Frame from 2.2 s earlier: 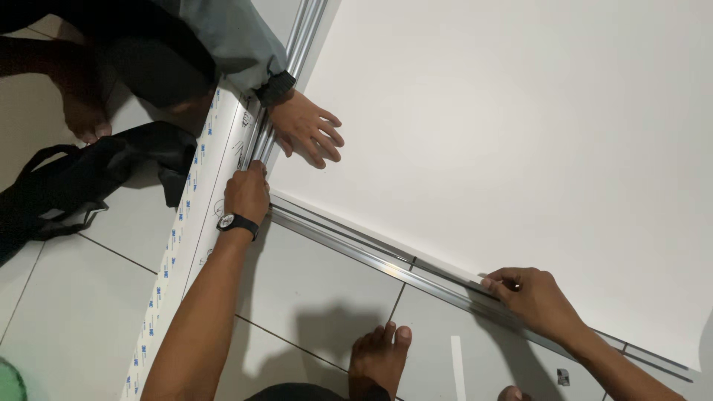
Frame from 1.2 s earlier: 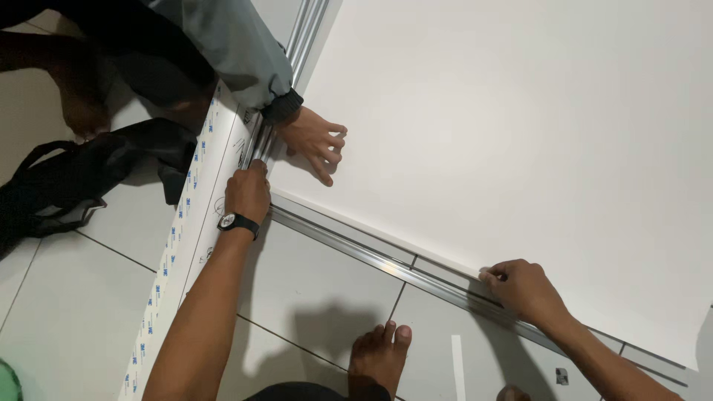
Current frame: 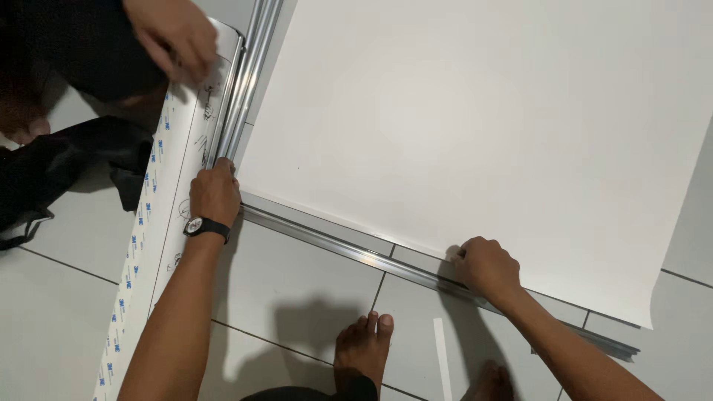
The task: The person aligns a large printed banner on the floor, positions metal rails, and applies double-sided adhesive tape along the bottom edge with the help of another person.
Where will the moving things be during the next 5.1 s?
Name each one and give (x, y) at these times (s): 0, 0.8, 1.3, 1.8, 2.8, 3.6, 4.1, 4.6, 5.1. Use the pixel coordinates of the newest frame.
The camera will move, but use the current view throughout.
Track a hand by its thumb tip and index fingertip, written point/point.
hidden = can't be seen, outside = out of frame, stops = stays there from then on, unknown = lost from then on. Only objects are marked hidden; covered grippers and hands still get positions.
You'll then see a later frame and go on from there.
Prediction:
roll of double-sided tape: (477, 278) (477, 282) (480, 285) (480, 286) (476, 288) (475, 291) (500, 307) (711, 378) outside
left hand: (232, 188)/(229, 177) (232, 186)/(230, 175) (232, 186)/(230, 175) (232, 187)/(231, 177) (231, 188)/(223, 176) (409, 274)/(418, 258) (451, 294)/(453, 267) (450, 291)/(458, 262) (449, 292)/(458, 262)
right hand: (464, 268)/(465, 266) (462, 267)/(464, 267) (461, 267)/(463, 266) (461, 266)/(463, 267) (461, 266)/(462, 266) (460, 271)/(463, 268) (487, 275)/(489, 278) (654, 357)/(651, 365) (705, 352)/(694, 354)

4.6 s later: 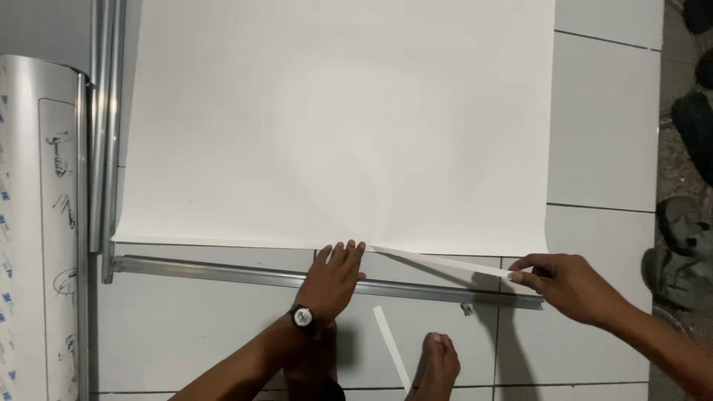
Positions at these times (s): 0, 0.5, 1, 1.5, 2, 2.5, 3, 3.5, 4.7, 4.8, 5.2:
roll of double-sided tape: (548, 284) (583, 265) (595, 255) (590, 258) (583, 257) (581, 260) (579, 259) (576, 260) (590, 263) (596, 262) (596, 262)
left hand: (363, 278)/(363, 251) (363, 279)/(364, 250) (370, 282)/(373, 249) (375, 284)/(380, 250) (375, 284)/(378, 250) (376, 284)/(378, 250) (377, 284)/(379, 249) (377, 284)/(379, 249) (476, 259)/(475, 259) (480, 259)/(481, 260) (482, 251)/(511, 262)
right hand: (514, 281)/(515, 287) (547, 263)/(542, 267) (563, 256)/(563, 255) (559, 254)/(555, 255) (558, 255)/(552, 256) (561, 257)/(551, 258) (565, 260)/(549, 264) (566, 260)/(552, 268) (578, 257)/(567, 266) (582, 257)/(570, 266) (574, 259)/(569, 261)

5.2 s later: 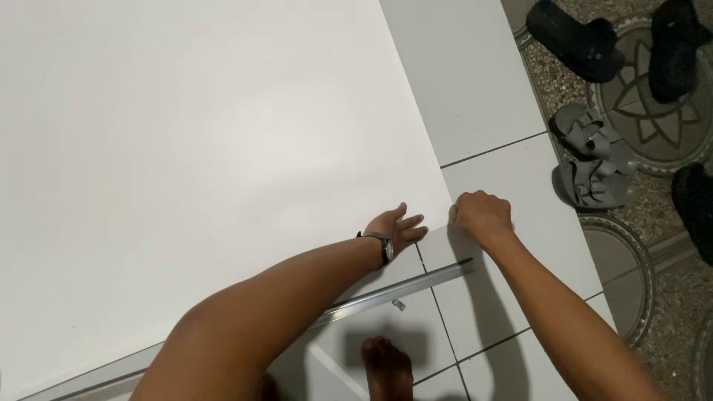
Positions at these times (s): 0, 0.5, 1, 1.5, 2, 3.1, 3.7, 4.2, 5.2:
large white banner sheet: (189, 151) (189, 151) (189, 151) (189, 151) (216, 164) (187, 182) (198, 180) (194, 184) (177, 187)
roll of double-sided tape: (483, 219) (485, 215) (490, 218) (496, 226) (518, 219) (502, 226) (513, 221) (509, 227) (488, 240)
left hand: (384, 248)/(418, 245) (404, 243)/(433, 237) (416, 235)/(443, 235) (348, 288)/(344, 267) (323, 284)/(331, 279) (466, 239)/(471, 242) (476, 220)/(477, 229) (469, 221)/(475, 229) (457, 230)/(463, 234)
right hand: (462, 225)/(462, 227) (462, 220)/(465, 225) (468, 220)/(468, 221) (465, 220)/(468, 221) (478, 219)/(487, 224) (471, 227)/(467, 226) (480, 222)/(476, 215) (478, 225)/(483, 230) (449, 231)/(449, 236)

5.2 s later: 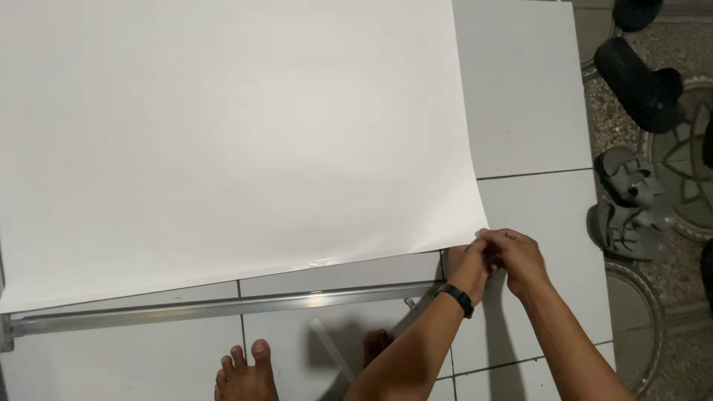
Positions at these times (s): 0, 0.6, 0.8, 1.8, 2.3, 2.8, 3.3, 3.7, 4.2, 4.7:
large white banner sheet: (228, 136) (231, 133) (229, 129) (252, 130) (242, 129) (242, 143) (240, 137) stops
roll of double-sided tape: (513, 263) (523, 251) (523, 242) stops
aluminium clamp rail: (247, 305) (247, 305) (247, 305) (247, 305) (247, 305) (247, 305) (265, 319) (252, 320) stops
left hand: (491, 242)/(496, 248) (402, 233)/(412, 226) (407, 227)/(412, 210) (108, 272)/(106, 273) (96, 275)/(92, 276) (159, 303)/(166, 300) (176, 331)/(191, 323) outside/(161, 393) (375, 260)/(379, 258) (445, 250)/(462, 243)
right hand: (483, 242)/(482, 247) (495, 209)/(505, 191) (440, 226)/(434, 211) (428, 223)/(425, 222) (432, 228)/(428, 223) (442, 280)/(420, 254) (384, 305)/(381, 295) (382, 285)/(371, 272) (489, 258)/(482, 242) (488, 248)/(486, 244)

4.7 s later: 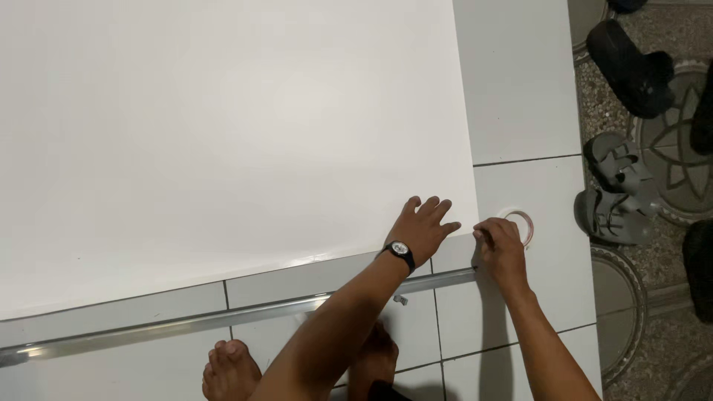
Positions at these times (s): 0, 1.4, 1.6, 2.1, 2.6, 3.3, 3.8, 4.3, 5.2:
large white banner sheet: (221, 136) (221, 136) (221, 136) (221, 136) (221, 136) (217, 125) (221, 117) stops
left hand: (437, 241)/(454, 233) (441, 242)/(458, 232) (442, 243)/(458, 232) (441, 242)/(458, 232) (442, 241)/(458, 232) (445, 242)/(449, 224) (413, 234)/(410, 234) (395, 226)/(393, 223) (395, 237)/(388, 235)
right hand: (480, 238)/(478, 234) (479, 235)/(479, 236) (479, 236)/(478, 236) (479, 235)/(480, 236) (479, 246)/(479, 235) (481, 248)/(471, 228) (477, 222)/(469, 221) (476, 213)/(475, 212) (476, 215)/(478, 214)

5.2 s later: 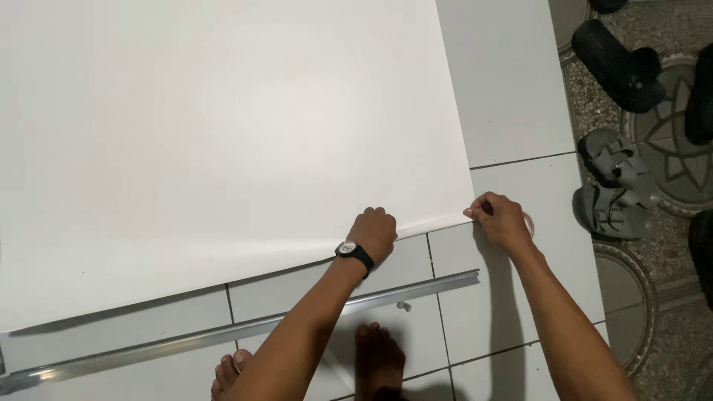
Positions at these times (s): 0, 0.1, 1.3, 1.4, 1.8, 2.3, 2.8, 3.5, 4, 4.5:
large white banner sheet: (217, 134) (216, 134) (214, 144) (215, 145) (215, 152) stops
thin dark rod: hidden hidden hidden hidden hidden (253, 322) (258, 290) (287, 277) (299, 261) (275, 272)
left hand: (393, 243)/(386, 242) (393, 244)/(385, 242) (399, 257)/(392, 248) (397, 257)/(399, 244) (405, 254)/(414, 241) (390, 259)/(394, 250) (385, 257)/(387, 248) (377, 255)/(380, 255) (374, 253)/(380, 254) (375, 260)/(378, 260)
right hand: (471, 217)/(473, 217) (472, 217)/(474, 217) (478, 234)/(477, 227) (484, 240)/(476, 227) (476, 243)/(472, 231) (426, 292)/(421, 285) (435, 249)/(426, 240) (429, 242)/(423, 236) (428, 241)/(424, 237) (434, 248)/(427, 239)

